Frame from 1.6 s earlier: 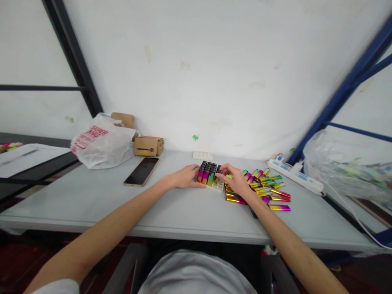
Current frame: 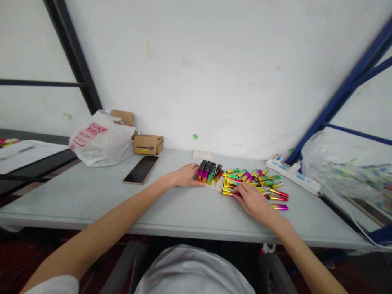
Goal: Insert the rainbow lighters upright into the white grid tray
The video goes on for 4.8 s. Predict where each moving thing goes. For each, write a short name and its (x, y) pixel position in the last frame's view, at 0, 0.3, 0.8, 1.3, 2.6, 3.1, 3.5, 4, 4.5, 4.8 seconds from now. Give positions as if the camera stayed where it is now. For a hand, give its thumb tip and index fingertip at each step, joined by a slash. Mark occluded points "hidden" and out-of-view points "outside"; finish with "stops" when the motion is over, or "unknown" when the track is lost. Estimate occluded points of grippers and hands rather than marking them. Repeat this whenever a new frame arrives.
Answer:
purple and gold lighter: (238, 210) (239, 213) (219, 270) (213, 276) (238, 166) (230, 162) (230, 161) (232, 167) (230, 164) (226, 173)
right hand: (234, 193)/(234, 195) (238, 187)/(236, 192) (236, 230)/(231, 224) (228, 286)/(212, 275) (230, 166)/(234, 173) (227, 159)/(230, 167) (227, 156)/(226, 165) (229, 160)/(234, 171) (231, 155)/(226, 166) (223, 163)/(225, 166)

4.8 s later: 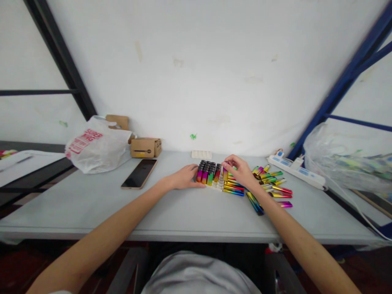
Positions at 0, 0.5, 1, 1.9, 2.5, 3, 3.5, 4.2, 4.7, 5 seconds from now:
purple and gold lighter: (225, 172) (216, 178) (217, 179) (216, 178) (216, 178) (216, 178) (216, 178) (216, 178) hidden hidden
green and gold lighter: hidden hidden hidden (229, 174) (230, 162) (229, 168) (235, 165) (231, 164) (219, 179) (219, 180)
right hand: (222, 163)/(224, 165) (212, 174)/(221, 174) (215, 176)/(225, 177) (230, 175)/(231, 174) (230, 161)/(230, 164) (226, 158)/(223, 167) (224, 161)/(232, 172) (223, 163)/(223, 168) (214, 178)/(217, 176) (213, 180)/(215, 179)

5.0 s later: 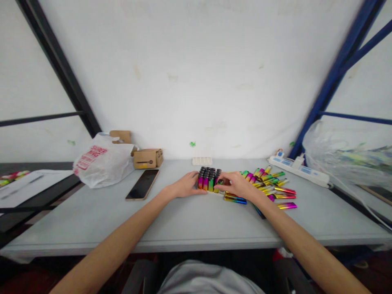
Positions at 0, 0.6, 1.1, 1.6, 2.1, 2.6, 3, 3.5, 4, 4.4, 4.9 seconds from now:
green and gold lighter: (234, 173) (234, 173) (234, 173) (231, 170) (233, 171) (237, 167) (238, 168) (224, 175) (221, 178) stops
right hand: (214, 186)/(217, 185) (211, 190)/(224, 191) (238, 171)/(236, 169) (230, 173)/(228, 170) (229, 163)/(228, 167) (228, 164)/(236, 174) (230, 166)/(236, 175) (221, 171)/(227, 177) (218, 177)/(226, 182) (226, 182)/(226, 179) (236, 184)/(236, 183)

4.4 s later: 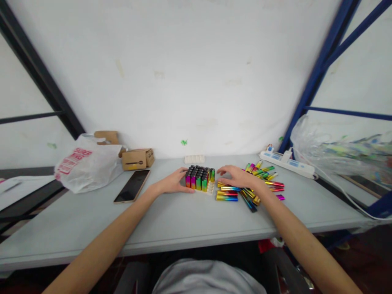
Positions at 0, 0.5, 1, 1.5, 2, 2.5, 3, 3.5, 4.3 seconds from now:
red and gold lighter: (225, 185) (227, 180) (227, 165) (227, 163) (231, 165) (224, 166) (217, 176) (212, 180) (212, 180)
right hand: (218, 180)/(218, 177) (228, 181)/(228, 181) (224, 162)/(227, 164) (221, 161)/(223, 166) (223, 163)/(231, 172) (218, 165)/(222, 171) (214, 170)/(222, 178) (211, 175)/(222, 182) (211, 178)/(220, 184)

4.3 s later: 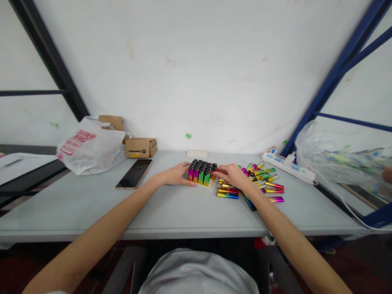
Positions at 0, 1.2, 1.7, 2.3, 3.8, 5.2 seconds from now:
red and gold lighter: hidden (227, 172) (225, 170) (223, 162) (214, 176) (214, 175)
right hand: (212, 173)/(221, 179) (224, 169)/(228, 168) (222, 164)/(224, 164) (223, 159)/(221, 166) (213, 175)/(214, 172) (234, 186)/(233, 185)

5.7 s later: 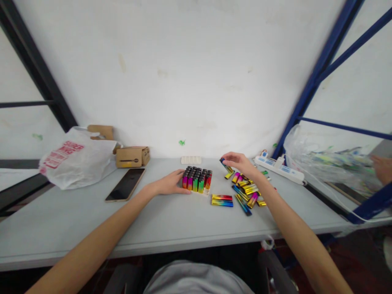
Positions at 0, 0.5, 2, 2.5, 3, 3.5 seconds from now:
blue and gold lighter: (224, 163) (222, 168) (213, 182) (208, 185) stops
right hand: (222, 164)/(222, 161) (219, 163)/(218, 163) (210, 175)/(213, 178) (205, 181)/(210, 178) (205, 184)/(209, 181) (222, 185)/(224, 186)

